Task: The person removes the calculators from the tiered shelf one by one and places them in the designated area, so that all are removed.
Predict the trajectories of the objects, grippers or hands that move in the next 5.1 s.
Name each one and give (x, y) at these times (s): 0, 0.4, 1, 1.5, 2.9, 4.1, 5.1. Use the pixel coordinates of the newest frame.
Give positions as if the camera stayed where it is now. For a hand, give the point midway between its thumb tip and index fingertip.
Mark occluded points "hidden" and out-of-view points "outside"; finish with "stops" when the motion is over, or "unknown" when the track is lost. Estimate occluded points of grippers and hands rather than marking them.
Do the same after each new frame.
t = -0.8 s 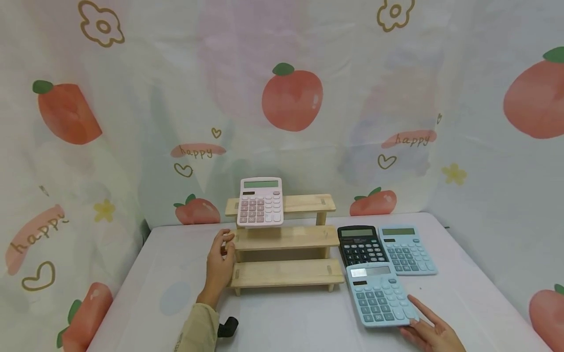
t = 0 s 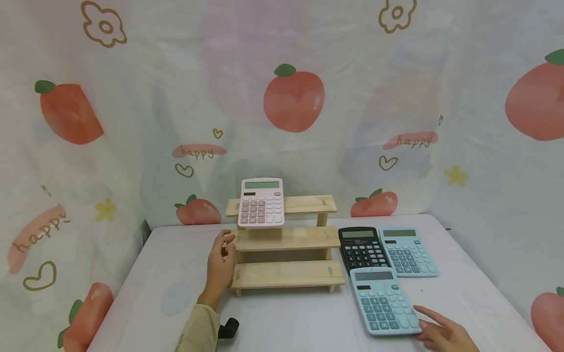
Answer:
right hand: (423, 314) (429, 304) (405, 282) (378, 266) (314, 233) (291, 210) (294, 211)

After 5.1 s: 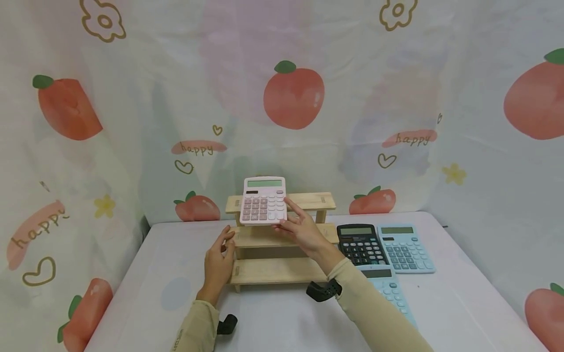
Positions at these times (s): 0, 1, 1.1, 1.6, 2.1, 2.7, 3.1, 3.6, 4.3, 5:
pink calculator: (264, 200) (279, 209) (281, 211) (293, 219) (305, 225) (321, 230) (334, 235) (350, 240) (379, 254) (405, 261)
right hand: (293, 208) (310, 218) (312, 220) (325, 228) (337, 234) (353, 240) (368, 245) (384, 253) (415, 265) (444, 276)

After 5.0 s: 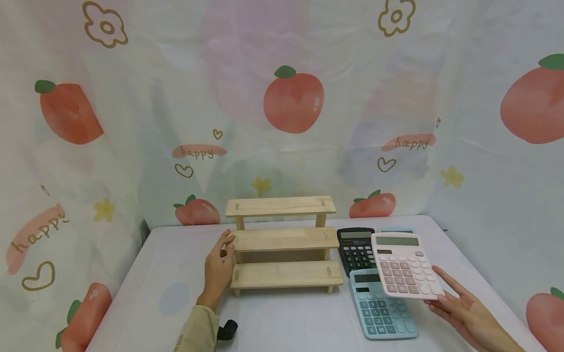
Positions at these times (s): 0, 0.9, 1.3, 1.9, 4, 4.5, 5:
pink calculator: (405, 265) (421, 272) (429, 278) (436, 289) hidden (433, 302) (433, 302)
right hand: (445, 280) (461, 287) (469, 293) (477, 303) unknown

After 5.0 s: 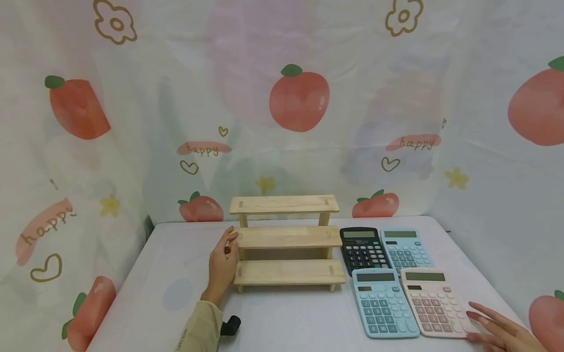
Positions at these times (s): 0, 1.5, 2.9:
left hand: (247, 233) (248, 235) (242, 246)
right hand: (474, 313) (438, 278) (395, 258)

